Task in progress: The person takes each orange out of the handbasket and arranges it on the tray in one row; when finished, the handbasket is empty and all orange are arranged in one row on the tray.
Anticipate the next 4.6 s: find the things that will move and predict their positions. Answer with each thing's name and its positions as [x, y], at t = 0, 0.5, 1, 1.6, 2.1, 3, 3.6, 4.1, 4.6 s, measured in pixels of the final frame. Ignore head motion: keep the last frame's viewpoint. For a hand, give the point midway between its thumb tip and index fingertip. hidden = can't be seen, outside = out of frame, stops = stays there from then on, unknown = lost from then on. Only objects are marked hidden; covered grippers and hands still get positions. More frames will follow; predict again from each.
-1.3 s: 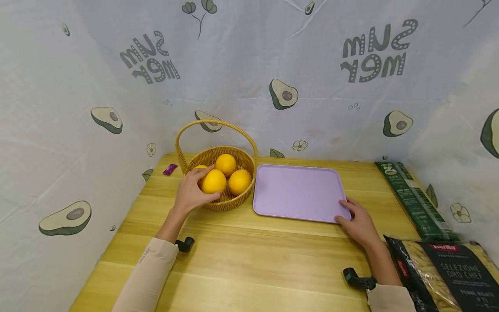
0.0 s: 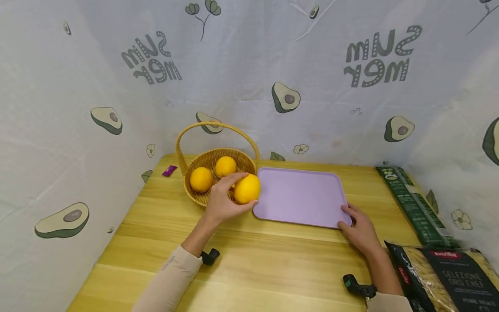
orange: [247, 189] [276, 192] [280, 193] [275, 187] [270, 184] [268, 185] stops
left hand: [261, 189] [290, 192] [292, 191] [288, 185] [280, 182] [279, 184] [261, 194] [244, 181] [244, 182]

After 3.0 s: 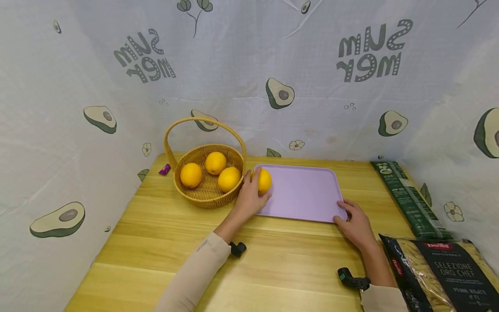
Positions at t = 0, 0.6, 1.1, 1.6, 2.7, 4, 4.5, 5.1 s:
orange: [229, 179] [229, 179] [229, 178] [229, 177] [227, 173] [260, 178] [277, 176] [285, 179]
left hand: [275, 180] [256, 191] [240, 178] [240, 179] [240, 171] [273, 177] [292, 174] [300, 179]

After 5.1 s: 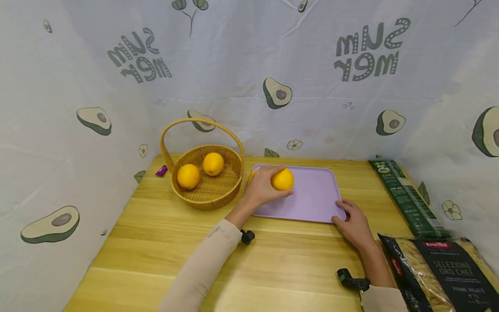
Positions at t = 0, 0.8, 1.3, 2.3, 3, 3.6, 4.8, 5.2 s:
orange: [189, 176] [189, 176] [189, 176] [189, 176] [192, 176] [194, 177] [209, 177] [226, 180]
left hand: [298, 179] [299, 184] [299, 184] [252, 184] [207, 177] [206, 177] [221, 176] [239, 179]

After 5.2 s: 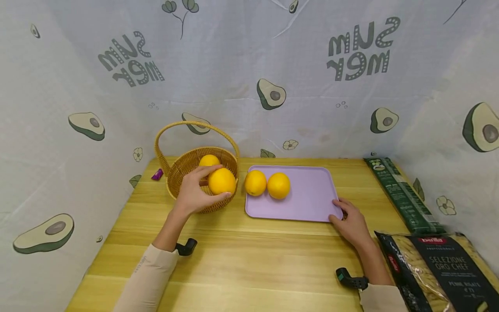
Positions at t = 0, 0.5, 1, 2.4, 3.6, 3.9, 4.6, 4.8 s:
orange: [222, 182] [265, 185] [297, 182] [303, 188] stops
left hand: [235, 181] [279, 184] [312, 181] [318, 188] [295, 187] [271, 182] [229, 160] [227, 160]

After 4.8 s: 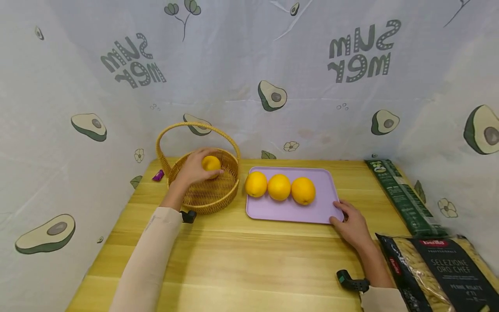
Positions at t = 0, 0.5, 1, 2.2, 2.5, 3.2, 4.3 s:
orange: [211, 165] [212, 167] [211, 174] [226, 181] [246, 184] [297, 180] [331, 187]
left hand: [228, 161] [226, 169] [224, 173] [240, 179] [260, 183] [313, 179] [348, 185]

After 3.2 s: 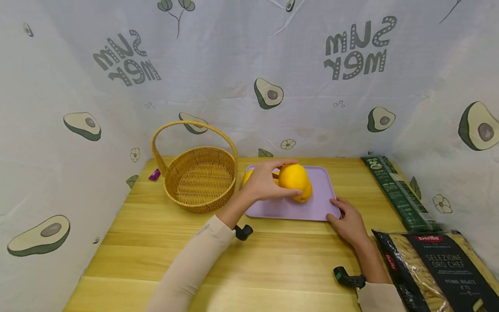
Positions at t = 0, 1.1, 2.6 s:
orange: [293, 179] [328, 184] [327, 190]
left hand: [310, 178] [345, 183] [340, 190]

